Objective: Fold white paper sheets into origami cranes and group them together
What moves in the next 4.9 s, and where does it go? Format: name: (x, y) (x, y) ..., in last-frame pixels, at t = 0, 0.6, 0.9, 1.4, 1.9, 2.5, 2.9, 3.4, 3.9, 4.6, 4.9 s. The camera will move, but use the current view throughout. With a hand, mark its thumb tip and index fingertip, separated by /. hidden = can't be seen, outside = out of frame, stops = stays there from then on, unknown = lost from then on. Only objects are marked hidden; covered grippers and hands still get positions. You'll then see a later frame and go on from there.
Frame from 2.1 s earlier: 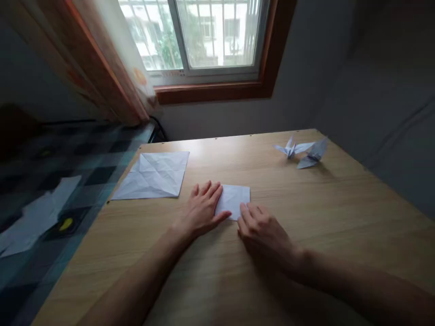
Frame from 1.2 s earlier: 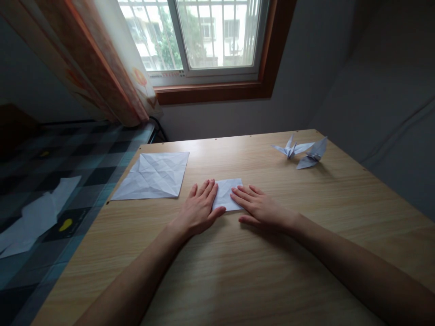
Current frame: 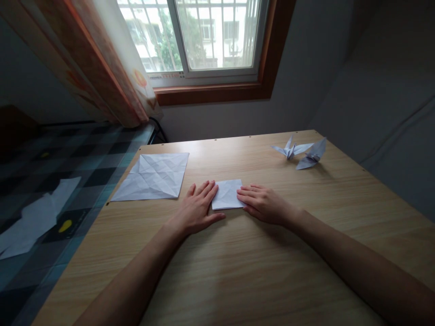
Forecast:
partly folded white origami paper: (228, 195) (229, 195) (229, 195) (230, 195) (230, 196) (234, 196) (233, 197) (232, 196) (232, 197) (238, 199) (235, 197)
left hand: (225, 216)/(219, 187) (224, 213)/(219, 186) (223, 212)/(218, 187) (218, 205)/(219, 188) (220, 209)/(221, 189) (229, 219)/(223, 183) (228, 220)/(222, 183) (228, 213)/(223, 183) (229, 212)/(226, 183) (227, 214)/(232, 212) (229, 214)/(230, 209)
right hand: (245, 206)/(237, 200) (255, 207)/(239, 198) (255, 206)/(239, 198) (252, 207)/(238, 197) (243, 197)/(236, 195) (245, 193)/(250, 200) (237, 205)/(237, 205) (238, 212)/(226, 203) (238, 215)/(226, 208) (245, 221)/(236, 202) (243, 224)/(236, 208)

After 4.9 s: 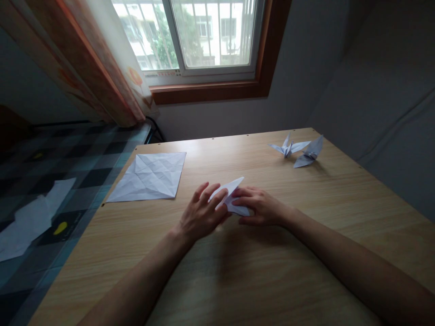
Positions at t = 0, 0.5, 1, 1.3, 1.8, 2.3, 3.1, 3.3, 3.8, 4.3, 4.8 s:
partly folded white origami paper: (232, 197) (230, 194) (225, 192) (225, 193) (224, 197) (224, 195) (223, 195) (224, 196) (223, 197) (220, 195) (218, 194)
left hand: (226, 213)/(227, 209) (226, 210)/(228, 205) (224, 207)/(214, 175) (221, 203)/(216, 178) (217, 201)/(219, 187) (222, 201)/(219, 186) (217, 199)/(215, 184) (214, 198)/(216, 188) (218, 203)/(208, 198) (221, 205)/(213, 180) (223, 210)/(217, 185)
right hand: (240, 223)/(233, 208) (239, 218)/(238, 217) (238, 216)/(232, 217) (239, 217)/(233, 218) (237, 218)/(232, 218) (237, 217)/(232, 218) (235, 218)/(231, 219) (236, 218)/(231, 220) (233, 218)/(229, 215) (222, 206)/(221, 202) (216, 209)/(213, 201)

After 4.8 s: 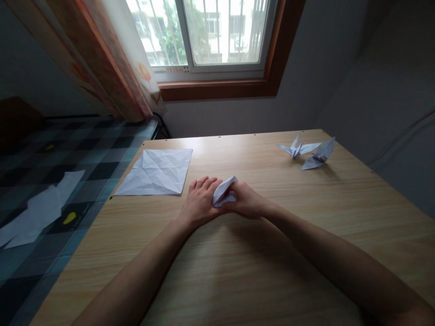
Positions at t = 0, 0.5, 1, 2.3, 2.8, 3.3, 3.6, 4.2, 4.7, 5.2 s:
partly folded white origami paper: (224, 192) (231, 191) (229, 189) (228, 187) (229, 186) (229, 188) (229, 186) (233, 193) (230, 203) (230, 205)
left hand: (228, 208)/(223, 183) (225, 200)/(219, 179) (226, 202)/(220, 180) (225, 200)/(220, 181) (226, 201)/(220, 181) (224, 200)/(220, 182) (223, 200)/(219, 181) (226, 202)/(220, 182) (221, 193)/(222, 192) (220, 192)/(219, 194)
right hand: (222, 207)/(219, 199) (230, 199)/(230, 199) (226, 194)/(223, 196) (224, 196)/(220, 196) (223, 197)/(222, 199) (222, 197)/(220, 197) (222, 194)/(221, 196) (235, 186)/(234, 175) (232, 191)/(230, 188) (235, 183)/(236, 191)

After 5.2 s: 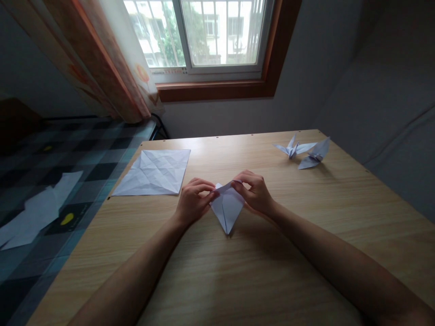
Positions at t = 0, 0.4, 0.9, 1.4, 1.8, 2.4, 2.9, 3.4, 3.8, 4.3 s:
partly folded white origami paper: (227, 205) (230, 203) (229, 197) (234, 190) (236, 186) (234, 185) (231, 182) stops
left hand: (217, 192)/(217, 194) (219, 194)/(219, 195) (218, 195)/(219, 185) (229, 209)/(232, 206) (222, 203)/(229, 202) (223, 200)/(224, 204) (221, 197)/(221, 198) (224, 203)/(226, 201) (226, 208)/(226, 204) (230, 214)/(230, 207)
right hand: (232, 183)/(233, 190) (236, 179)/(236, 184) (237, 183)/(236, 189) (240, 176)/(239, 176) (227, 207)/(225, 212) (244, 196)/(243, 200) (234, 191)/(237, 192) (231, 191)/(228, 191) (239, 185)/(247, 186) (239, 182)/(243, 183)

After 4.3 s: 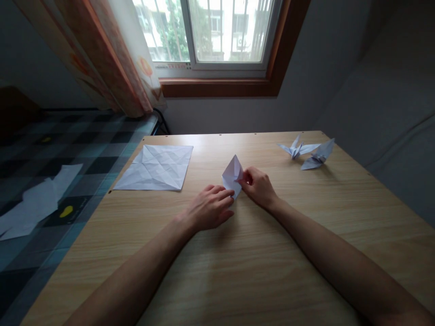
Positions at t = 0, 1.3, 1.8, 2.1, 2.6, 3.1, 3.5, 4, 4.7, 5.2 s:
partly folded white origami paper: (232, 177) (227, 202) (226, 204) (228, 203) (228, 204) (228, 205) (230, 206) (230, 204) (233, 198) (236, 197)
left hand: (232, 212)/(232, 205) (221, 186)/(220, 192) (220, 185)/(219, 190) (220, 185)/(220, 188) (216, 192)/(223, 192) (231, 213)/(221, 209) (239, 240)/(222, 212) (228, 210)/(232, 190) (227, 211)/(224, 190) (231, 206)/(233, 200)
right hand: (241, 181)/(246, 181) (230, 186)/(230, 188) (230, 191)/(232, 193) (233, 193)/(233, 193) (239, 192)/(234, 194) (232, 208)/(237, 208) (233, 231)/(232, 201) (232, 220)/(229, 208) (250, 211)/(241, 196) (229, 221)/(230, 192)

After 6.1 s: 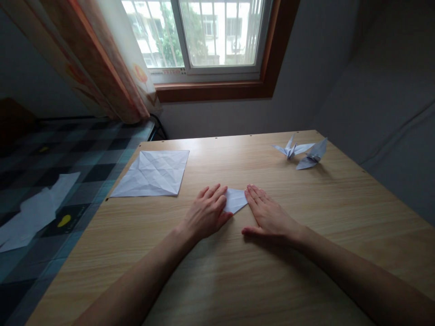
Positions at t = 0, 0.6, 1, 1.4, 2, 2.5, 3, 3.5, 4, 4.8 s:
partly folded white origami paper: (235, 200) (237, 200) (236, 198) (235, 199) (244, 202) (240, 218) (241, 217) (240, 214) (238, 213) (237, 215)
left hand: (231, 213)/(227, 204) (232, 212)/(235, 194) (229, 211)/(231, 191) (230, 213)/(229, 199) (229, 214)/(232, 203) (231, 223)/(237, 210) (230, 210)/(229, 212) (229, 206)/(225, 211) (229, 206)/(231, 205) (227, 205)/(226, 207)
right hand: (240, 232)/(245, 193) (241, 233)/(245, 194) (244, 224)/(253, 193) (248, 213)/(254, 211) (257, 211)/(247, 201) (255, 218)/(243, 214) (252, 207)/(248, 208) (250, 207)/(250, 209) (243, 206)/(250, 200) (247, 203)/(241, 198)

